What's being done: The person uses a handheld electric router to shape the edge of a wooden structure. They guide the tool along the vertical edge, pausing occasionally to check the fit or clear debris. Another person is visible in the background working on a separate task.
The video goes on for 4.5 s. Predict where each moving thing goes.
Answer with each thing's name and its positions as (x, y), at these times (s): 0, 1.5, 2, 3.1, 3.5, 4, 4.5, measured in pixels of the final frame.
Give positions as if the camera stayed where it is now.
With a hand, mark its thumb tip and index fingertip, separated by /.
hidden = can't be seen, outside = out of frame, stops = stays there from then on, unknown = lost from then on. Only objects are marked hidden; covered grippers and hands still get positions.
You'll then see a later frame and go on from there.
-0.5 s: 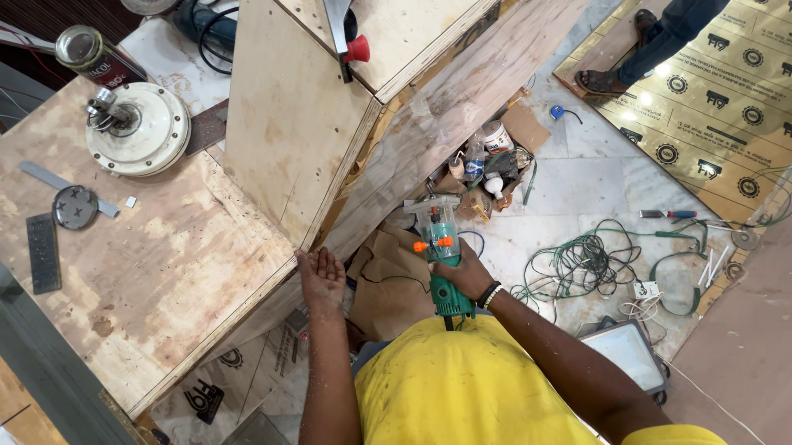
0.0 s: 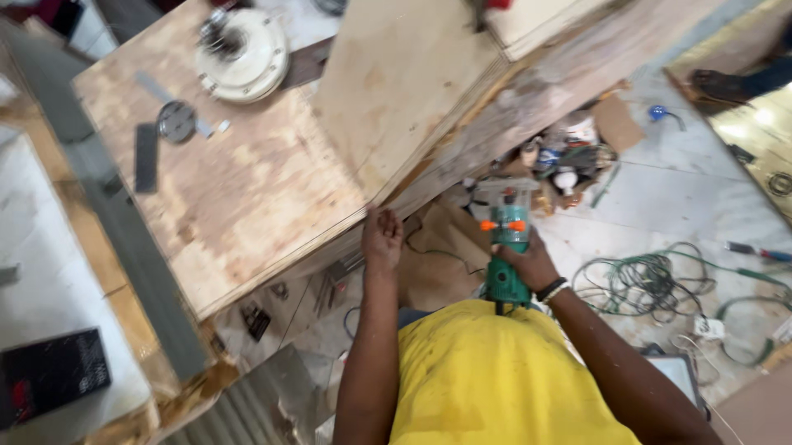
green electric trim router: (509, 247) (410, 262) (421, 262) (421, 260) (421, 262) (412, 261) (417, 256)
left hand: (367, 210)/(380, 211) (413, 247)/(411, 234) stops
right hand: (496, 250)/(508, 232) (405, 266)/(402, 241) (411, 262)/(405, 245) (414, 264)/(408, 251) stops

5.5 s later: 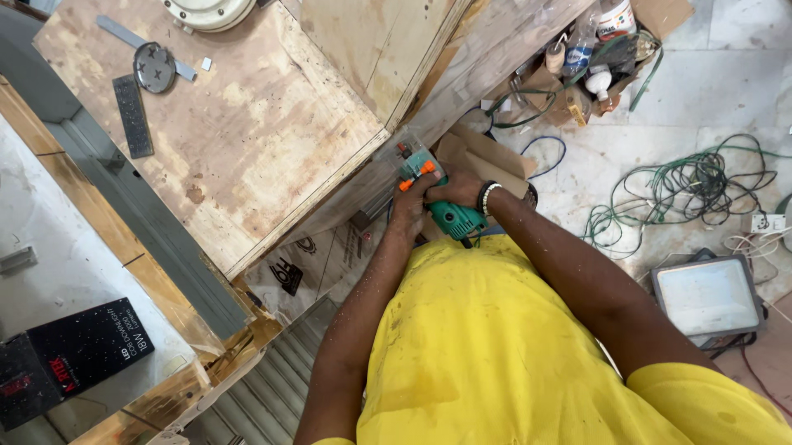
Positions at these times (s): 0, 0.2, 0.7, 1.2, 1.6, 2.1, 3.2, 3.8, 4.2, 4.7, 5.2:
right hand: (427, 198)/(423, 172) (428, 199)/(424, 175) (428, 200)/(423, 181) (431, 200)/(428, 186) stops

